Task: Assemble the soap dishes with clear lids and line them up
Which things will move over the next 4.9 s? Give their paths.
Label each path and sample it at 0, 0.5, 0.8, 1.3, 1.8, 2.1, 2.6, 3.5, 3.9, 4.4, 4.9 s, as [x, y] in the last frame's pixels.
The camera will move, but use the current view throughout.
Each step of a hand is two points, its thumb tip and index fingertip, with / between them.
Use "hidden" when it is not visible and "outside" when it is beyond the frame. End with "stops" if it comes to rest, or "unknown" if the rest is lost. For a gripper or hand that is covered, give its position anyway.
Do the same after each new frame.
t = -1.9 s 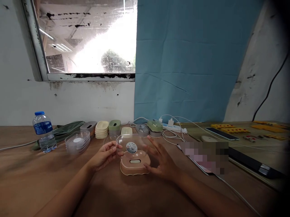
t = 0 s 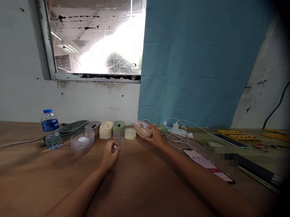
cream soap dish tray: [130, 133] [130, 133] [129, 132] [135, 146] [140, 164] [141, 167] [143, 166] [143, 177] [142, 179] [138, 184] [138, 184]
green slotted soap dish body: [119, 125] [119, 125] [119, 125] [119, 125] [119, 125] [120, 125] [138, 143] [143, 166] [142, 168] [139, 171] [139, 172]
clear lid with round sticker: [116, 143] [116, 143] [116, 143] [116, 143] [116, 143] [116, 143] [116, 143] [112, 144] [110, 143] [129, 143] [136, 143]
left hand: [118, 149]/[118, 147] [117, 150]/[118, 148] [114, 148]/[116, 146] [111, 150]/[112, 151] [115, 134]/[113, 132] [124, 131]/[124, 128] [130, 155]/[133, 149] [115, 152]/[116, 143] [112, 146]/[111, 147] [120, 144]/[121, 147] [128, 149]/[128, 153]
right hand: [145, 138]/[147, 128] [142, 129]/[146, 123] [128, 138]/[129, 134] [146, 155]/[141, 153] [158, 166]/[152, 167] [159, 166]/[153, 168] [164, 163]/[155, 146] [160, 179]/[149, 167] [157, 187]/[144, 169] [155, 190]/[141, 177] [146, 170]/[147, 142]

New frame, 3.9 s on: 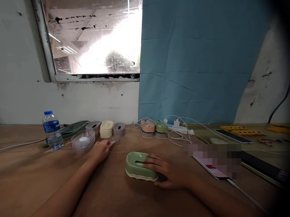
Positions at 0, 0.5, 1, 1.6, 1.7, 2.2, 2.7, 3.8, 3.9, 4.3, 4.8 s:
cream soap dish tray: [141, 177] [137, 181] [137, 182] [137, 182] [137, 182] [137, 180] [139, 182] [143, 182] [143, 182] [143, 181] [139, 173]
green slotted soap dish body: [141, 166] [138, 169] [138, 170] [137, 171] [137, 171] [138, 167] [140, 169] [143, 169] [144, 170] [144, 168] [139, 162]
clear lid with round sticker: [109, 142] [127, 142] [134, 141] [131, 143] [133, 145] [137, 162] [140, 163] [142, 163] [142, 163] [143, 161] [139, 156]
left hand: [112, 145]/[111, 146] [119, 142]/[120, 146] [127, 148]/[127, 152] [129, 158]/[126, 144] [128, 161]/[124, 141] [124, 183]/[126, 148] [124, 183]/[129, 152] [128, 183]/[132, 152] [129, 182]/[132, 152] [128, 179]/[132, 151] [129, 167]/[131, 149]
right hand: [157, 184]/[143, 167] [154, 187]/[141, 175] [145, 168]/[145, 141] [136, 157]/[136, 133] [140, 160]/[136, 135] [147, 182]/[136, 153] [149, 185]/[138, 154] [155, 188]/[139, 155] [157, 191]/[140, 155] [156, 189]/[140, 157] [145, 181]/[138, 152]

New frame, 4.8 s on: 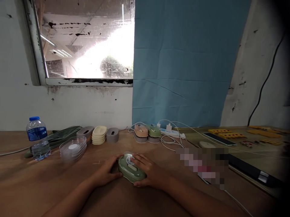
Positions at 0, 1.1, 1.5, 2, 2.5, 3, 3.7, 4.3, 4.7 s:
green slotted soap dish body: [132, 169] [127, 137] stops
clear lid with round sticker: [131, 162] [128, 133] stops
grey slotted soap dish body: [112, 133] [112, 133] [111, 133] [109, 134] [130, 167] [136, 166] [141, 156] [138, 171] [137, 175]
cream soap dish tray: hidden [99, 130] [99, 130] [99, 130] [99, 130] [101, 130] [116, 138] [136, 188] [138, 190]
right hand: [137, 190]/[131, 159] [125, 142]/[127, 135] [114, 138]/[114, 134] [114, 142]/[113, 139] [148, 172]/[141, 168] [148, 185]/[145, 168] [151, 172]/[155, 161] [152, 187]/[151, 171] [155, 196]/[148, 176]

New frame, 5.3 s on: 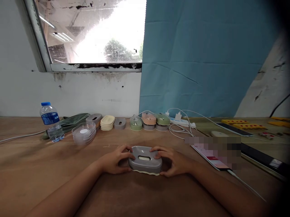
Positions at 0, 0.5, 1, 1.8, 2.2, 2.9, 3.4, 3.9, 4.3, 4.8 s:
clear lid with round sticker: [84, 131] [84, 131] [87, 130] [108, 124] [138, 142] [144, 149] [142, 149] [144, 154] stops
left hand: [130, 173]/[136, 160] [118, 146]/[123, 138] [89, 132]/[89, 127] [99, 122]/[96, 122] [126, 134]/[123, 135] [131, 138]/[131, 139] [133, 142]/[136, 141] [138, 153]/[137, 142] [139, 167]/[139, 144] [138, 171]/[139, 145]
right hand: [164, 176]/[156, 160] [165, 176]/[156, 159] [164, 175]/[156, 160] [164, 174]/[156, 160] [160, 159]/[155, 141] [160, 153]/[154, 141] [159, 159]/[151, 146] [163, 171]/[154, 147] [164, 173]/[155, 151] [165, 174]/[157, 152]

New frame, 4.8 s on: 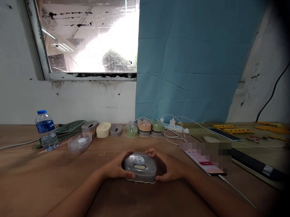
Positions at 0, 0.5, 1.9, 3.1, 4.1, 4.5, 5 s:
grey slotted soap dish body: [140, 169] [140, 170] [141, 170] [137, 162] [132, 124] stops
cream soap dish tray: [140, 181] [141, 183] [141, 183] [135, 173] hidden hidden hidden
clear lid with round sticker: [140, 162] [140, 163] [140, 163] [136, 155] [132, 121] stops
grey slotted soap dish body: [116, 130] [116, 130] [116, 130] [116, 130] [116, 130] [116, 129] [119, 139]
right hand: [159, 181]/[150, 159] [159, 183]/[148, 157] [160, 185]/[142, 163] [149, 177]/[138, 155] [125, 131]/[125, 121] [113, 138]/[114, 134] [126, 151]/[123, 148]

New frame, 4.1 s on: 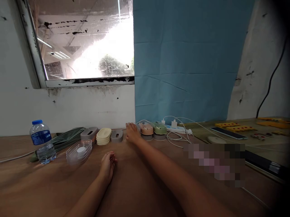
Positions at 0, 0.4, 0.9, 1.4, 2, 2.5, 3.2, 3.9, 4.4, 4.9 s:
grey slotted soap dish body: [117, 135] [117, 135] [121, 147] [147, 168] [152, 172] [157, 150] [145, 172] [144, 174] stops
cream soap dish tray: [104, 133] [104, 133] [104, 133] [105, 133] [106, 131] [137, 159] [144, 185] [144, 187] stops
clear lid with round sticker: [80, 151] [80, 151] [80, 151] [80, 151] [80, 151] [80, 151] [80, 151] [80, 151] [81, 149] [105, 145]
left hand: [113, 154]/[112, 152] [113, 154]/[112, 152] [107, 151]/[106, 151] [110, 141]/[107, 135] [108, 139]/[107, 137] [127, 171]/[129, 168] [128, 186]/[130, 162] [102, 152]/[104, 147] [84, 146]/[83, 149] [94, 145]/[96, 144]
right hand: [127, 136]/[125, 126] [114, 144]/[115, 140] [129, 159]/[125, 156] [168, 175]/[158, 171] [168, 191]/[162, 173] [166, 167]/[172, 159] [160, 185]/[155, 170] [165, 190]/[152, 173] stops

